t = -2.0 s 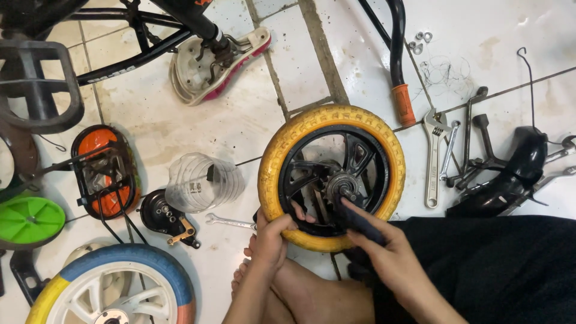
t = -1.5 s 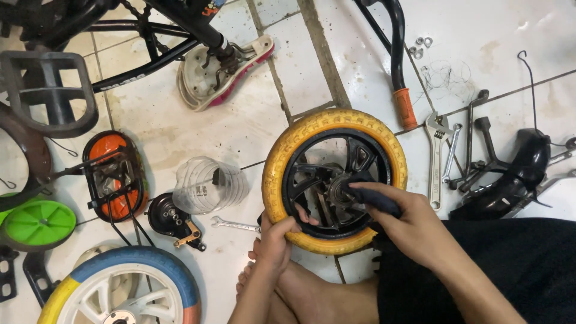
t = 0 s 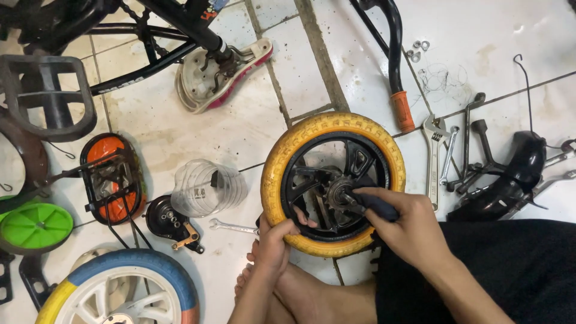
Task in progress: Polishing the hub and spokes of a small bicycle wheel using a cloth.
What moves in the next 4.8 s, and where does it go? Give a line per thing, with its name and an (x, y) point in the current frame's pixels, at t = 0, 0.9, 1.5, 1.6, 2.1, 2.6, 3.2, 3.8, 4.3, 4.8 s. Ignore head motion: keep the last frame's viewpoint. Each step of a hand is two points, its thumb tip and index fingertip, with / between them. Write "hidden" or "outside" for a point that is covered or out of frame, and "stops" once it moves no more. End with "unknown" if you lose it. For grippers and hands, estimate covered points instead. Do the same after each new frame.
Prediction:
small black bicycle wheel with yellow tire: (333, 184) (330, 187) (329, 188) (329, 189) (328, 190) stops
dark polishing cloth: (378, 209) (339, 238) (374, 226) (396, 213) (376, 183) (373, 183) (374, 183) (369, 165) (365, 173) (366, 193)
left hand: (294, 231)/(298, 210) (290, 235)/(297, 222) (288, 234)/(295, 219) (290, 234)/(295, 221) (289, 236)/(296, 221) (289, 236)/(294, 223) (288, 236)/(293, 226) (286, 238)/(292, 224) stops
right hand: (372, 215)/(361, 193) (335, 249)/(334, 211) (386, 255)/(362, 206) (402, 236)/(386, 191) (379, 206)/(368, 173) (382, 196)/(373, 166) (382, 201)/(372, 171) (373, 174)/(355, 152) (365, 187)/(352, 158) (371, 207)/(357, 187)

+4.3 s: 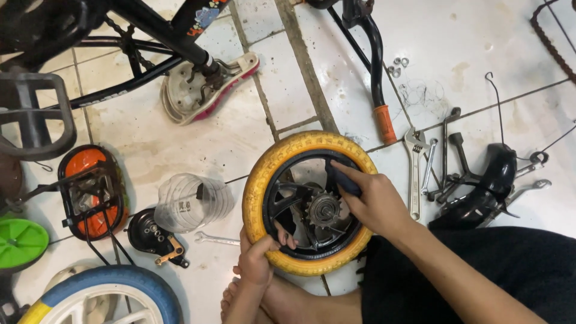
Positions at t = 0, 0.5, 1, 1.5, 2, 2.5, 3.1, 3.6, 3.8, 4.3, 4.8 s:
dark polishing cloth: (347, 181) (348, 201) (347, 181) (358, 197) (348, 216) (360, 191) (356, 210) (355, 176) (342, 175) (345, 172) (359, 190)
right hand: (347, 195)/(334, 167) (353, 214)/(340, 195) (356, 190)/(342, 162) (360, 213)/(354, 180) (358, 227)/(343, 197) (368, 207)/(358, 178) (353, 219)/(342, 203) (364, 196)/(347, 168) (350, 200)/(339, 166) (352, 192)/(337, 163) (367, 208)/(354, 179)

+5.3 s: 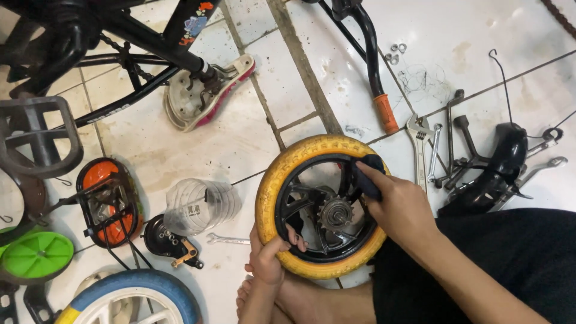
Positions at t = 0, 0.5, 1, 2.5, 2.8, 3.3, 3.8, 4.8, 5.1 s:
small black bicycle wheel with yellow tire: (323, 207) (320, 206) (318, 204) (312, 202) (310, 201) (309, 199) (308, 200) (302, 198) (301, 199)
dark polishing cloth: (367, 176) (383, 195) (378, 231) (359, 229) (357, 224) (364, 241) (353, 245) (339, 251) (334, 251)
left hand: (282, 246)/(286, 218) (281, 246)/(285, 226) (278, 246)/(277, 212) (280, 242)/(271, 225) (279, 240)/(269, 223) (279, 239)/(268, 222) (272, 247)/(271, 220) (268, 244)/(266, 217) (268, 245)/(264, 218)
right hand: (372, 202)/(362, 164) (389, 213)/(373, 185) (386, 250)/(373, 231) (367, 242)/(360, 230) (365, 235)/(363, 228) (361, 254)/(348, 240) (345, 257)/(341, 244) (337, 258)/(332, 246) (333, 260)/(331, 249)

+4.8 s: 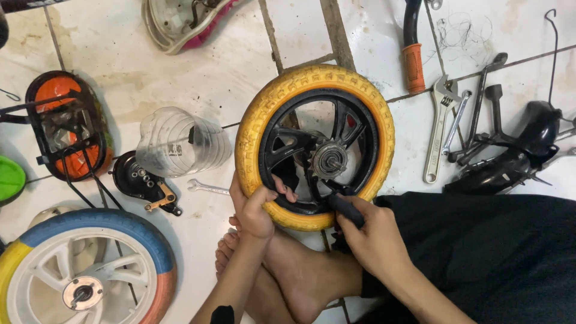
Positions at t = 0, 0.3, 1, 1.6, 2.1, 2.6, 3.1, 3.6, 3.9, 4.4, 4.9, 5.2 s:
dark polishing cloth: (346, 211) (340, 211) (311, 210) (327, 201) (329, 202) (354, 206) (345, 210) (330, 214) (326, 203) (342, 203) (360, 199) (354, 203)
right hand: (343, 219)/(338, 205) (339, 220)/(336, 208) (309, 208)/(301, 198) (334, 228)/(318, 185) (330, 219)/(319, 178) (359, 221)/(346, 196) (349, 226)/(336, 203) (334, 220)/(319, 192) (329, 226)/(317, 182) (352, 222)/(325, 198) (370, 226)/(349, 188) (356, 221)/(336, 185)

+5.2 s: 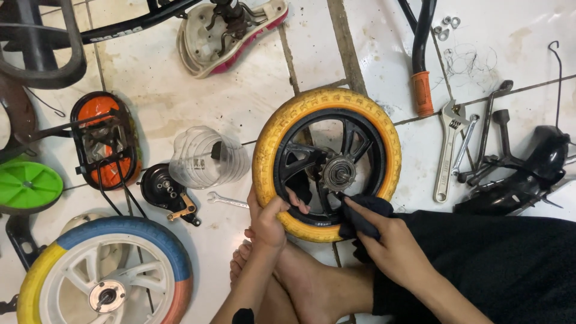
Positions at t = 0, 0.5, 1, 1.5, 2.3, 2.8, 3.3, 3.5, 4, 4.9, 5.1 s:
dark polishing cloth: (363, 219) (352, 214) (350, 210) (344, 208) (360, 215) (347, 225) (320, 234) (358, 228) (306, 236) (332, 238) (371, 226)
left hand: (282, 206)/(285, 180) (281, 206)/(282, 181) (281, 206)/(283, 182) (279, 206)/(281, 181) (276, 205)/(278, 179) (275, 201)/(273, 172) (261, 186)/(270, 171) (262, 185)/(268, 163) (262, 188)/(271, 173) (264, 187)/(274, 177) (267, 188)/(276, 179)
right hand: (365, 236)/(345, 201) (352, 235)/(337, 197) (345, 217)/(337, 199) (335, 222)/(330, 195) (360, 242)/(346, 212) (340, 253)/(325, 226) (319, 265)/(305, 230) (359, 260)/(344, 231) (304, 252)/(292, 227) (329, 260)/(316, 232) (378, 245)/(364, 216)

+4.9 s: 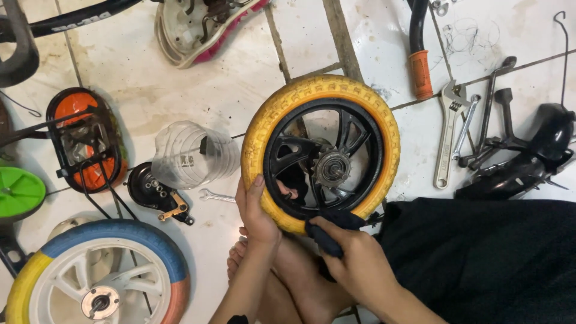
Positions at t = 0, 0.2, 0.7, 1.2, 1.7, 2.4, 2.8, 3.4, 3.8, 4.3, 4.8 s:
small black bicycle wheel with yellow tire: (320, 155) (322, 155) (321, 157) (316, 154) (314, 154) (309, 152) (311, 150) (308, 153) (314, 150) (312, 150) (319, 147)
dark polishing cloth: (330, 230) (371, 216) (366, 211) (346, 214) (340, 214) (324, 216) (289, 215) (331, 220) (278, 195) (302, 212) (289, 196)
left hand: (258, 180)/(267, 169) (260, 180)/(270, 171) (261, 178)/(270, 171) (256, 179)/(265, 164) (255, 177)/(265, 164) (250, 176)/(263, 164) (229, 180)/(260, 164) (229, 178)/(258, 170) (238, 181)/(261, 170) (237, 178)/(265, 171) (253, 183)/(251, 163)
right hand: (328, 253)/(314, 225) (379, 236)/(364, 206) (367, 232)/(352, 209) (335, 243)/(326, 211) (335, 231)/(325, 209) (319, 232)/(311, 207) (288, 223)/(281, 199) (335, 249)/(310, 216) (280, 217)/(264, 180) (305, 244)/(283, 207) (291, 224)/(271, 181)

